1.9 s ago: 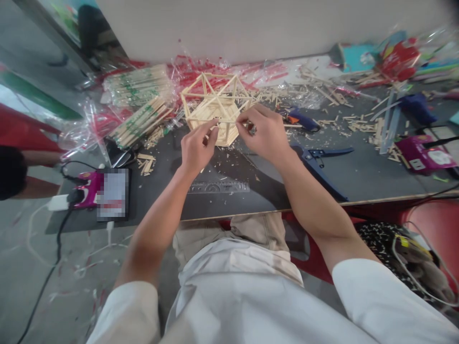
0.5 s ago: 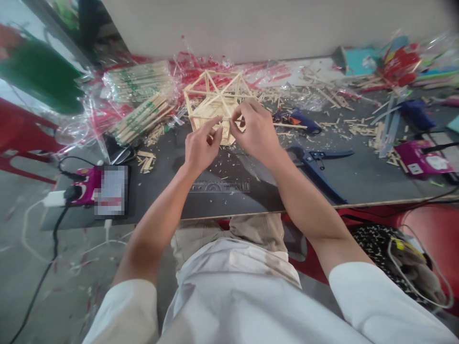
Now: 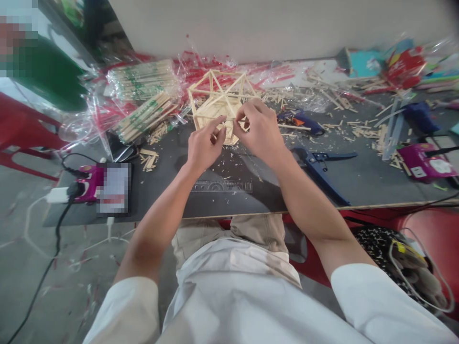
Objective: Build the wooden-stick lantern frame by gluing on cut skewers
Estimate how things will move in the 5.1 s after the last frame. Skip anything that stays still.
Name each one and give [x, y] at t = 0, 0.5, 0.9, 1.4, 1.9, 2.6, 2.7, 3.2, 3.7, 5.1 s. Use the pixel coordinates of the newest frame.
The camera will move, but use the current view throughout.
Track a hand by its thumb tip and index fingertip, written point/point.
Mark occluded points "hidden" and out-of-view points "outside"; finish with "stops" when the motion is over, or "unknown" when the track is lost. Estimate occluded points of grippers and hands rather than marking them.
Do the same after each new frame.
long wooden skewer: [267, 124] [256, 111] [248, 111] [217, 118] [193, 115] [193, 114] [194, 114] [194, 113] [195, 114] [200, 142]
left hand: [226, 129]/[227, 119] [225, 128]/[226, 124] [236, 125]/[239, 120] [221, 121]/[224, 121] [229, 123]/[223, 119] [225, 118]/[223, 118] [224, 118]/[223, 118] [227, 118]/[224, 116] [228, 118]/[225, 119] [215, 140]/[222, 134]
right hand: [230, 121]/[232, 121] [244, 115]/[246, 115] [240, 120]/[235, 115] [238, 124]/[241, 118] [231, 123]/[234, 116] [234, 122]/[233, 117] [233, 122]/[234, 117] [235, 121]/[234, 116] [235, 121]/[235, 116] [225, 135]/[227, 139]

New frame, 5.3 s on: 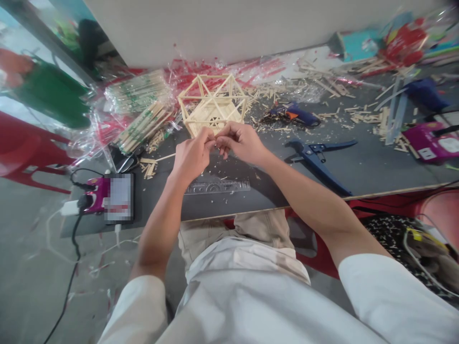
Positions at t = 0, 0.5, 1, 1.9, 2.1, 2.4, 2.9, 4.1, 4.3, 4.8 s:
long wooden skewer: [192, 148] [194, 148] [194, 149] [193, 149] [193, 148] [194, 149] [193, 150] [203, 152] [204, 154] [206, 157]
blue-handled cutter: [316, 156] [316, 156] [316, 156] [316, 156] [316, 156] [316, 156] [316, 156] [318, 161] [318, 161] [259, 166]
left hand: [210, 144]/[215, 139] [212, 144]/[215, 143] [214, 142]/[214, 144] [216, 139]/[217, 138] [217, 140]/[218, 139] [218, 141]/[218, 142] [218, 143]/[220, 143] [227, 147]/[228, 147] [228, 148]/[229, 148] [230, 150]/[230, 150]
right hand: [214, 140]/[219, 142] [214, 141]/[220, 143] [215, 141]/[221, 142] [218, 137]/[223, 135] [220, 139]/[224, 138] [220, 142]/[226, 140] [216, 144]/[225, 141] [314, 170]/[317, 144] [315, 169]/[318, 150] [259, 163]/[268, 179]

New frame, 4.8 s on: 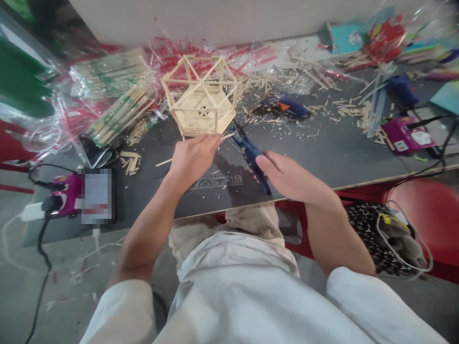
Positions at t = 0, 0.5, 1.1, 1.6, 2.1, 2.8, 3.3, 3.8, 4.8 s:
long wooden skewer: [196, 150] [199, 149] [201, 149] [200, 153] [199, 155] [199, 158] [200, 158] [200, 159] [197, 215]
blue-handled cutter: [252, 159] [236, 156] [237, 153] [235, 152] [235, 151] [233, 152] [232, 153] [231, 152] [230, 182]
left hand: [222, 142]/[221, 143] [222, 141]/[222, 143] [223, 143]/[224, 143] [223, 145]/[223, 146] [224, 145]/[225, 146] [221, 147]/[224, 147] [221, 147]/[224, 149] [219, 147]/[222, 150] [213, 191]/[216, 193]
right hand: [253, 156]/[262, 173] [237, 166]/[238, 157] [245, 166]/[235, 161] [246, 166]/[235, 162] [250, 164]/[237, 173] [246, 163]/[233, 162] [244, 162]/[233, 165] [243, 162]/[236, 173] [234, 184]/[258, 203]

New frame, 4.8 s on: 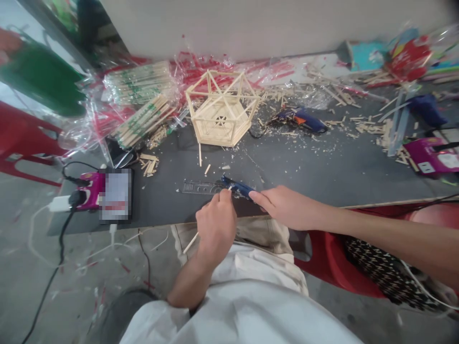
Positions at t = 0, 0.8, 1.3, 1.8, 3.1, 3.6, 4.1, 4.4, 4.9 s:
long wooden skewer: [208, 221] [183, 144] hidden hidden [203, 128] [206, 130] stops
blue-handled cutter: [247, 192] [296, 159] [305, 154] stops
left hand: [225, 197]/[227, 200] [202, 132]/[198, 131] unknown
right hand: [248, 193]/[272, 214] [292, 167]/[307, 154] [233, 154]/[228, 150] [206, 133]/[203, 136] [241, 119]/[235, 125] [240, 121]/[238, 120] stops

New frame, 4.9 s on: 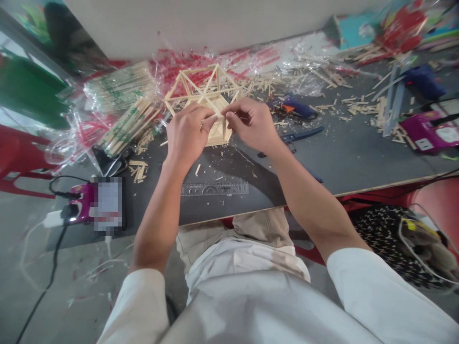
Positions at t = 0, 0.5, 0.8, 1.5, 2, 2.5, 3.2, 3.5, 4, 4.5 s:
long wooden skewer: [192, 130] [191, 136] [190, 134] [176, 134] [184, 142] [192, 151] [192, 152] [190, 150] [175, 113] [175, 113]
left hand: [221, 116]/[213, 119] [226, 126]/[217, 120] [224, 125]/[212, 123] [204, 128]/[197, 121] [188, 120]/[187, 106] [213, 140]/[212, 138] [211, 142]/[214, 140] [210, 144]/[212, 145] [210, 143]/[207, 138] [216, 137]/[214, 141]
right hand: [222, 115]/[222, 117] [230, 105]/[231, 110] [244, 99]/[242, 102] [239, 103]/[244, 111] [240, 103]/[242, 106] [214, 139]/[220, 140] [210, 139]/[218, 137] [208, 146]/[216, 140] [219, 126]/[223, 128] [205, 138]/[212, 144]

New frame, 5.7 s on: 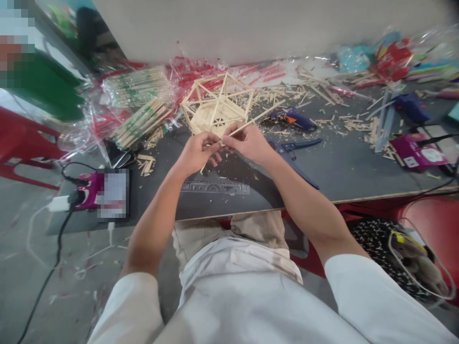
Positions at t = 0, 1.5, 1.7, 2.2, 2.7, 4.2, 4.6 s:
left hand: [225, 142]/[220, 145] [221, 135]/[217, 136] [222, 136]/[219, 136] [225, 138]/[220, 136] [225, 137]/[219, 133] [220, 132]/[217, 144] [222, 134]/[218, 145]
right hand: [216, 140]/[225, 139] [221, 133]/[223, 133] [222, 130]/[223, 134] [225, 127]/[229, 132] [224, 125]/[229, 131] [221, 129]/[226, 134] [221, 130]/[225, 135]

